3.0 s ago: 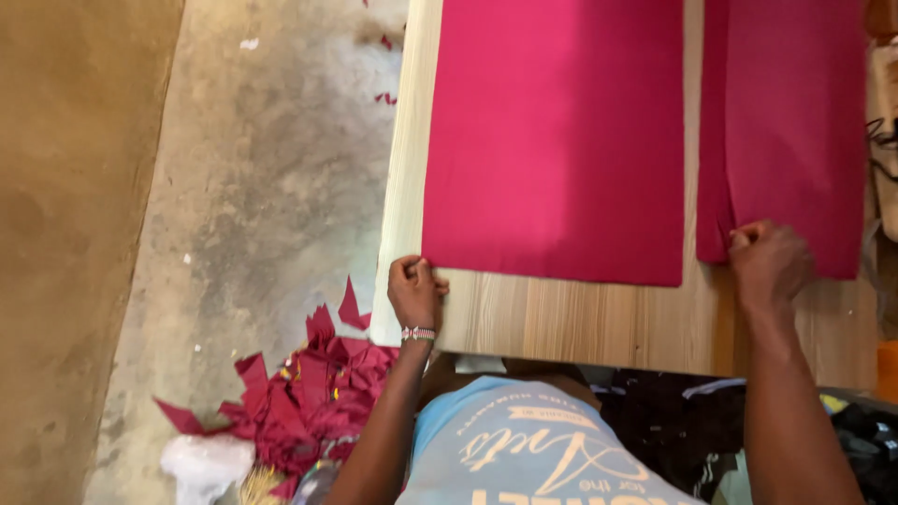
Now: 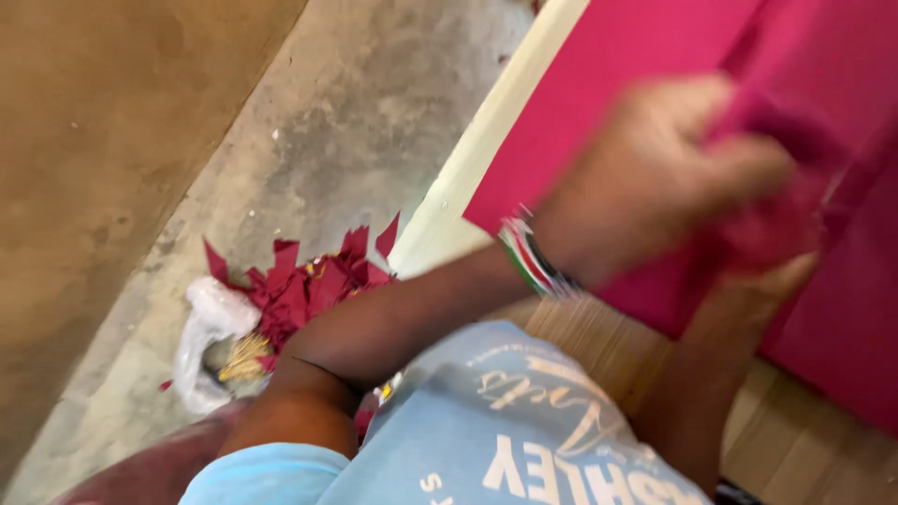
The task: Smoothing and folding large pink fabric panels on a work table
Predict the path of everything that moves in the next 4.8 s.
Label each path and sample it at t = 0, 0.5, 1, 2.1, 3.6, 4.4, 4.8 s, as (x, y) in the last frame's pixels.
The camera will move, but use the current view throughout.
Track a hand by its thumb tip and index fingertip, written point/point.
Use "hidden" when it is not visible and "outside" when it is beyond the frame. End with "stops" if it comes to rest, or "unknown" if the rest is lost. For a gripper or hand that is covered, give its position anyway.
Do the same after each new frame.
pink fabric panel: (793, 140) (682, 202) (654, 197) (624, 189) (655, 182) (655, 182) hidden
pink fabric panel: hidden hidden hidden (801, 356) outside (713, 156) (669, 182)
left hand: (763, 166)/(776, 160) (476, 206)/(484, 209) (502, 220)/(495, 224) (474, 216)/(476, 223) (459, 227)/(460, 235) (620, 211)/(593, 228) (479, 204)/(480, 209)
right hand: (857, 231)/(849, 182) (746, 409)/(766, 421) unknown

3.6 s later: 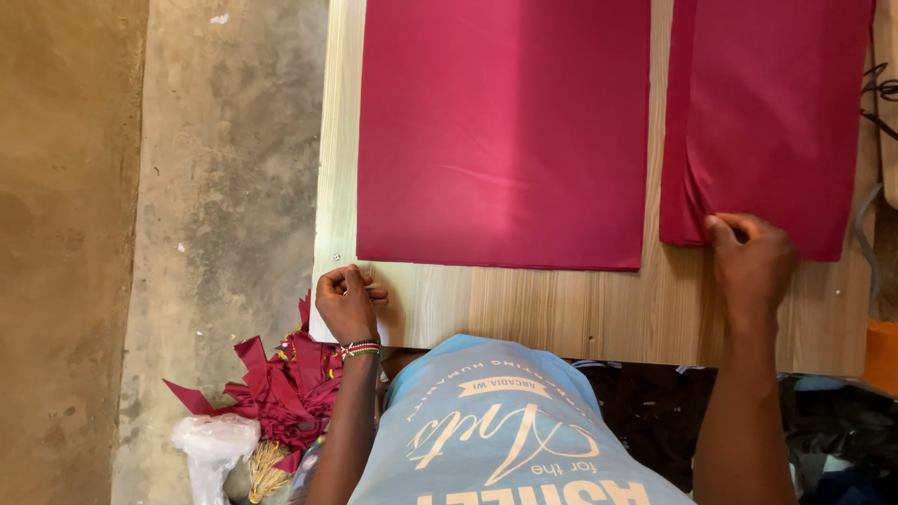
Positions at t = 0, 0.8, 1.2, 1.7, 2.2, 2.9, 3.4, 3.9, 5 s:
pink fabric panel: (775, 112) (509, 96) (504, 129) (486, 135) (491, 141) (498, 118) stops
pink fabric panel: hidden (685, 204) (685, 204) (685, 204) (685, 204) (766, 106) (778, 76) (742, 63) (312, 68)
left hand: (349, 267)/(354, 273) (476, 180)/(462, 208) (361, 231)/(365, 235) (362, 248)/(365, 259) (360, 247)/(361, 260) (335, 267)/(340, 274) (497, 179)/(503, 182) (595, 139)/(569, 138) unknown
right hand: (710, 220)/(718, 219) (591, 201)/(604, 203) (661, 247)/(671, 254) (646, 252)/(655, 256) (641, 247)/(650, 258) (696, 220)/(702, 213) (748, 175)/(756, 174) outside (460, 139)/(457, 127)

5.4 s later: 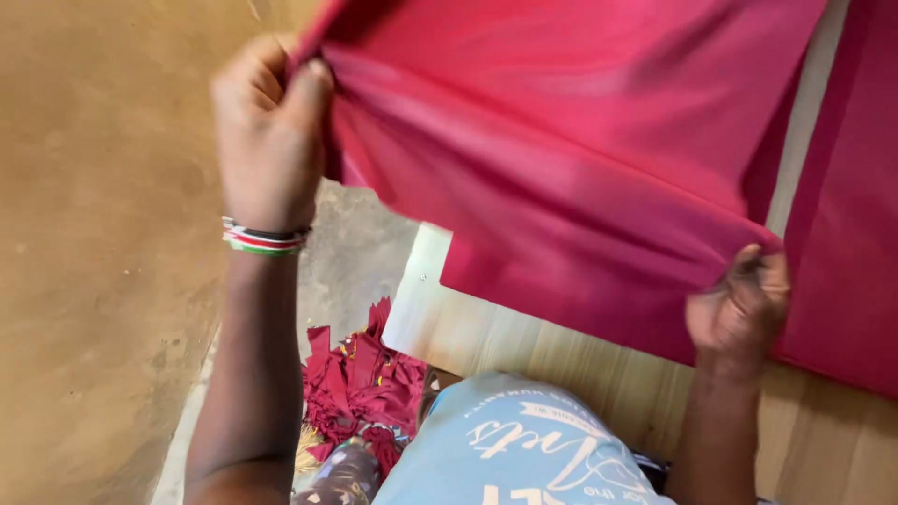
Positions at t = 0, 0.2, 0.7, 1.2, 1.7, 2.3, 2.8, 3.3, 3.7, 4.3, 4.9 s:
pink fabric panel: (575, 119) (640, 169) (625, 197) (605, 203) (601, 198) (611, 193) (626, 181) (626, 181) (626, 181) hidden hidden
pink fabric panel: (849, 210) (849, 210) (849, 210) (849, 210) (849, 210) (849, 210) (836, 211) outside (635, 160) (590, 212) (564, 213)
left hand: (330, 76)/(336, 88) (401, 217)/(412, 222) (481, 269)/(480, 273) (461, 275)/(461, 278) (455, 276)/(458, 281) (447, 274)/(444, 283) (447, 279)/(444, 284) (459, 267)/(462, 266) (639, 247)/(630, 240) (459, 254)/(461, 264) (453, 266)/(458, 275)
right hand: (726, 268)/(758, 252) (780, 322)/(781, 322) (819, 350)/(805, 390) (781, 358)/(787, 369) (757, 354)/(768, 366) (739, 352)/(750, 368) (795, 345)/(810, 339) (851, 330)/(862, 333) (623, 276)/(631, 270) (759, 337)/(770, 341) (736, 342)/(749, 348)

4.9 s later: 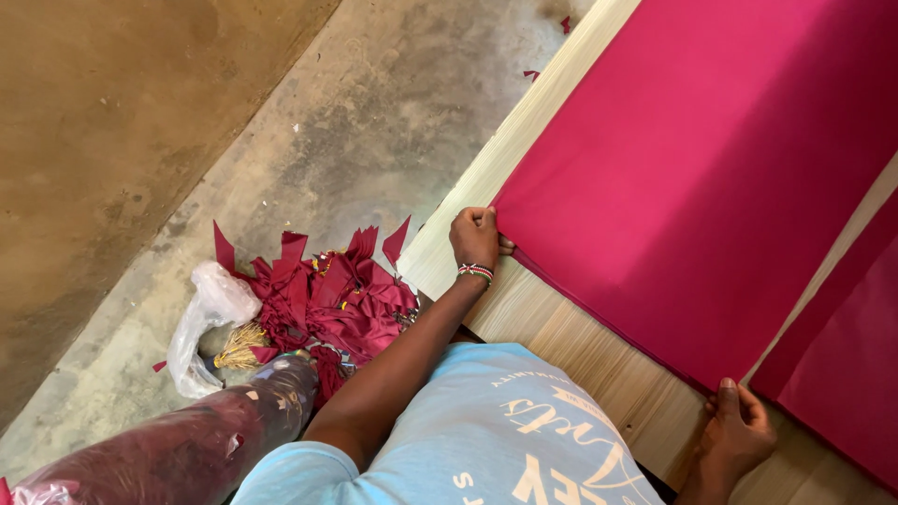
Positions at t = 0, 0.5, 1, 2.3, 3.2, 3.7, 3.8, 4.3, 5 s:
pink fabric panel: (702, 182) (694, 183) (708, 161) (708, 161) (708, 161) hidden hidden hidden hidden
pink fabric panel: (846, 365) (846, 365) (846, 365) outside (722, 138) (709, 209) (702, 206) (679, 201) (675, 190)
left hand: (491, 208)/(493, 219) (487, 207)/(487, 220) (478, 214)/(476, 220) (631, 202)/(623, 181) (551, 87)/(560, 87) (512, 201)/(514, 206) (515, 201)/(514, 213) (497, 214)/(496, 217) (491, 211)/(486, 221)
right hand: (731, 368)/(738, 378) (723, 376)/(731, 387) (755, 369)/(788, 387) (875, 217)/outside (836, 311)/(836, 309) (811, 403)/(807, 420) (814, 405)/(818, 414) (771, 390)/(770, 395) (737, 375)/(739, 383)

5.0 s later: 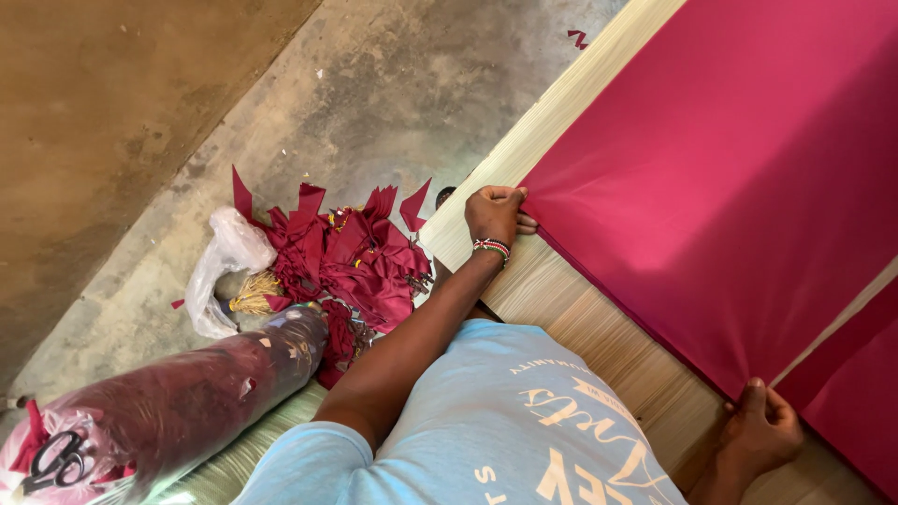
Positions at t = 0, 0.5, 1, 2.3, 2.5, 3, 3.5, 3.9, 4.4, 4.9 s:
pink fabric panel: (730, 182) (749, 198) (749, 198) (749, 198) (749, 198) hidden hidden hidden hidden hidden
pink fabric panel: (856, 393) (856, 393) outside outside outside (859, 175) (781, 180) (785, 179) (861, 178) (861, 178)
left hand: (526, 188)/(519, 197) (517, 190)/(509, 198) (504, 201)/(504, 202) (742, 260)/(742, 245) (701, 223)/(701, 219) (530, 167)/(536, 175) (527, 187)/(525, 200) (526, 181)/(521, 197) (518, 181)/(512, 196) (502, 195)/(504, 196)
right hand: (759, 380)/(759, 388) (795, 391)/(819, 406) (819, 403)/(826, 414) (734, 290)/(747, 289) (700, 260)/(713, 259) (803, 393)/(804, 406) (755, 382)/(758, 391) (748, 376)/(753, 391) (793, 377)/(827, 401) (830, 393)/(837, 398)

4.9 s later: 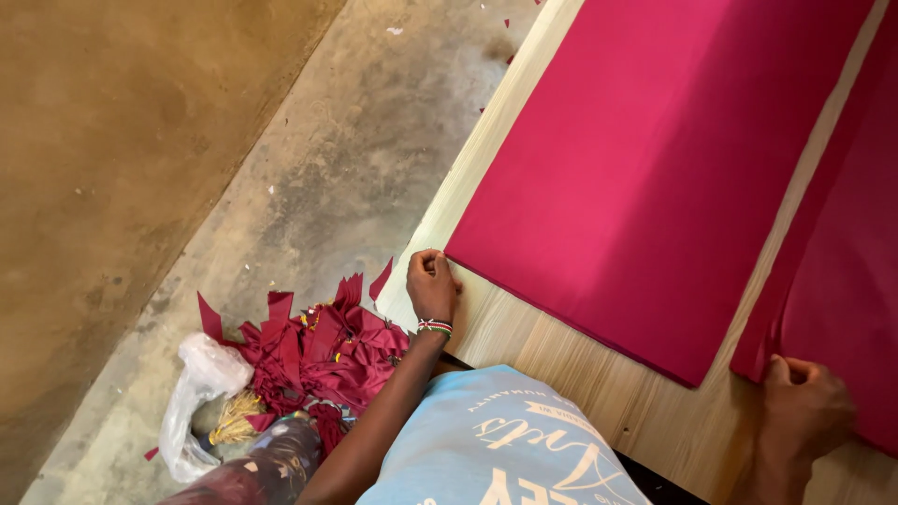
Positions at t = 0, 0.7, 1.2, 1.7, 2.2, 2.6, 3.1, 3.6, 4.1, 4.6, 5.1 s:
pink fabric panel: (849, 252) (772, 163) (836, 196) (846, 94) (666, 123) (678, 202) (650, 193) (637, 195) (636, 191) (653, 192) (653, 192)
pink fabric panel: hidden (821, 343) (821, 343) (821, 343) (821, 343) (821, 343) (821, 343) (821, 343) (821, 343) (805, 296) (837, 252)
left hand: (439, 257)/(442, 258) (708, 281)/(703, 270) (623, 214)/(609, 197) (826, 185)/(806, 199) (500, 133)/(520, 115) (493, 225)/(474, 237) (473, 243)/(475, 242) (464, 244)/(464, 250) (458, 242)/(454, 253) (453, 240)/(452, 249) (444, 251)/(444, 250)
right hand: (781, 360)/(789, 363) (679, 295)/(692, 302) outside (793, 207)/(755, 167) (771, 266)/(769, 257) (788, 395)/(796, 402) (763, 378)/(762, 383) (735, 370)/(740, 377) (713, 365)/(717, 377) (748, 351)/(780, 353) (784, 357)/(788, 346)

